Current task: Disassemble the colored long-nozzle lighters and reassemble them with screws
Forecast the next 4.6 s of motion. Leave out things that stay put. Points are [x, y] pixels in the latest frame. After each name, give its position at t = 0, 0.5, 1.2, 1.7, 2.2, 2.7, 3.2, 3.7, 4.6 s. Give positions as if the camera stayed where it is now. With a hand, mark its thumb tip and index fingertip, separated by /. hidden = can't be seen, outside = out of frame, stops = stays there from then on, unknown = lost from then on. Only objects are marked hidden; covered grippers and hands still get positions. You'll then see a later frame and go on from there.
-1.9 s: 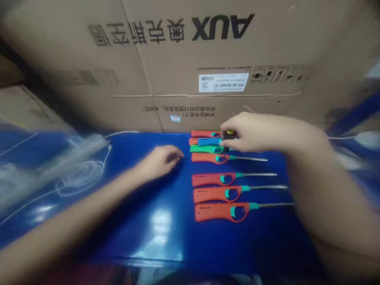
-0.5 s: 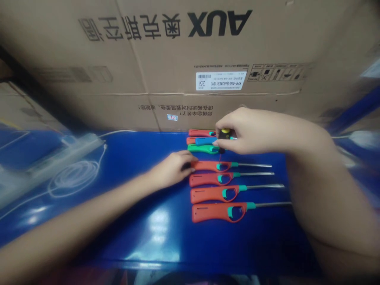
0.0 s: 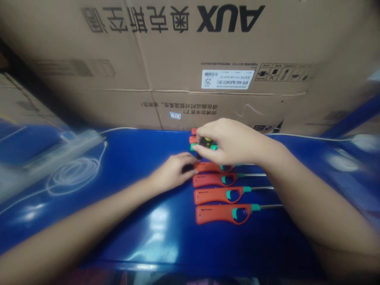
black and yellow screwdriver: [205, 145] [206, 142] [206, 143] [207, 142] [206, 142] [197, 137] [194, 137] [197, 141] [198, 141]
orange-red long-nozzle lighter: [217, 167] [216, 168] [216, 168] [216, 167] [216, 167] [216, 167] [213, 165] [208, 166] [209, 166]
right hand: [199, 148]/[208, 150] [201, 145]/[209, 148] [201, 144]/[208, 148] [202, 144]/[211, 147] [202, 143]/[209, 147] [191, 132]/[197, 139] [191, 132]/[190, 131] [191, 142]/[195, 142] [189, 139]/[196, 140]

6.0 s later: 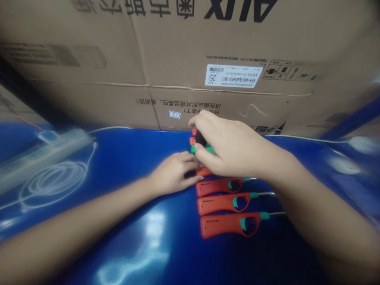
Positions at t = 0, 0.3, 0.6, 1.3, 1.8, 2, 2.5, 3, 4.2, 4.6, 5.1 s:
black and yellow screwdriver: [199, 140] [198, 140] [201, 143] [203, 144] [203, 144] [204, 143] [196, 144] [183, 149] [182, 126] [221, 130] [220, 137]
orange-red long-nozzle lighter: [206, 172] [206, 172] [217, 171] [210, 173] [210, 172] [213, 172] [208, 172] hidden [221, 175] stops
left hand: [202, 177]/[205, 170] [202, 177]/[206, 170] [203, 176]/[207, 170] [202, 177]/[201, 171] [203, 176]/[201, 171] [202, 176]/[200, 171] [202, 177]/[201, 170] [201, 176]/[201, 171] stops
right hand: [194, 142]/[196, 136] [194, 143]/[191, 131] [196, 143]/[195, 137] [198, 147]/[201, 144] [199, 149]/[198, 140] [201, 148]/[200, 140] [197, 149]/[197, 142] [193, 157]/[195, 157] [179, 136]/[175, 129] [211, 124]/[218, 130] [211, 131]/[216, 136]

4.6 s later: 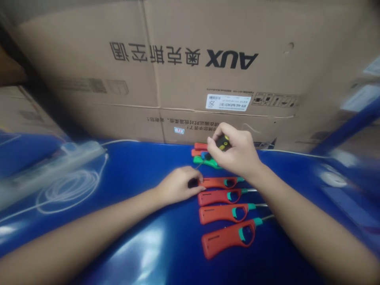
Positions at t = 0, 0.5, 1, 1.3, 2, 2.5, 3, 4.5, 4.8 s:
black and yellow screwdriver: [220, 146] [219, 151] [213, 154] [209, 156] [228, 151] [232, 149] [232, 150] [258, 139] [265, 197]
green long-nozzle lighter: [207, 162] [207, 162] [207, 162] [207, 162] [207, 162] [207, 162] [227, 165] [219, 165] [219, 165]
left hand: [203, 189]/[202, 185] [204, 188]/[203, 184] [205, 188]/[202, 184] [204, 188]/[203, 183] [203, 181]/[204, 184] [208, 182]/[201, 184] [200, 171]/[192, 172] [185, 175]/[187, 172] [191, 181]/[193, 170]
right hand: [212, 141]/[217, 146] [211, 147]/[216, 151] [202, 151]/[205, 154] [203, 157]/[199, 153] [221, 154]/[229, 154] [228, 153]/[231, 152] [229, 154]/[231, 152] [246, 142]/[249, 146] [272, 228]/[243, 174]

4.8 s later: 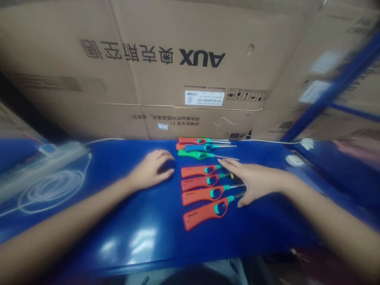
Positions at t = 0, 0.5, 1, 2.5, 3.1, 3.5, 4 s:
black and yellow screwdriver: [235, 178] [236, 183] [256, 170] [214, 181] [218, 179] [212, 197] [206, 199]
orange-red long-nozzle lighter: [202, 170] [203, 169] [225, 147] [194, 142] stops
red long-nozzle lighter: [204, 182] [202, 175] [223, 152] [193, 147] stops
orange-red long-nozzle lighter: [207, 195] [202, 180] [221, 157] [187, 153] stops
orange-red long-nozzle lighter: [210, 211] [204, 184] [222, 161] [194, 166] [191, 160] stops
green long-nozzle lighter: [196, 154] [200, 155] hidden [205, 211] [202, 214] stops
blue long-nozzle lighter: [200, 148] [204, 148] hidden [208, 198] [208, 196] [194, 197] [188, 200]
orange long-nozzle lighter: [181, 146] hidden hidden [199, 184] [197, 186] [195, 188] hidden
red long-nozzle lighter: [194, 141] [198, 141] hidden hidden [204, 181] [201, 177] [200, 176]
left hand: [174, 171]/[175, 161] [194, 158]/[193, 145] [202, 155]/[198, 140] [202, 203]/[199, 176] [194, 215]/[203, 182] [195, 219]/[194, 182] [200, 215]/[197, 178]
right hand: [240, 201]/[219, 161] [239, 187]/[237, 186] [254, 178]/[249, 176] [205, 188]/[205, 180] [208, 196]/[209, 182] [202, 207]/[208, 199] [197, 206]/[191, 197]

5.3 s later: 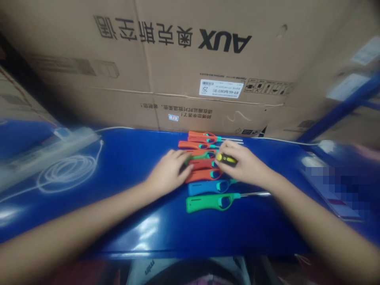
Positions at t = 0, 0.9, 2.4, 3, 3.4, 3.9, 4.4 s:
black and yellow screwdriver: [227, 160] [222, 150] [191, 140] stops
green long-nozzle lighter: [202, 158] [204, 162] [202, 163] [201, 163] [197, 162] [193, 163] [194, 163]
right hand: [217, 164]/[218, 164] [212, 150]/[215, 155] [189, 137]/[185, 134] [184, 141]/[188, 138] [186, 142]/[186, 136] [190, 145]/[185, 138] [187, 143]/[185, 134]

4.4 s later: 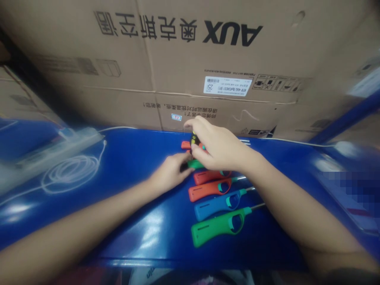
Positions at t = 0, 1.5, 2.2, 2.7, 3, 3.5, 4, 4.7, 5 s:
black and yellow screwdriver: [194, 142] [193, 139] [194, 139] [192, 139] [192, 140] [195, 139] [194, 138] [209, 135] [208, 134]
green long-nozzle lighter: [197, 165] [210, 164] stops
right hand: [191, 144]/[188, 135] [186, 136]/[188, 132] [189, 136]/[191, 134] [190, 142]/[187, 137] [188, 143]/[186, 137] [190, 139]/[189, 136] [193, 142]/[189, 135] [209, 139]/[210, 139] [207, 140]/[208, 140]

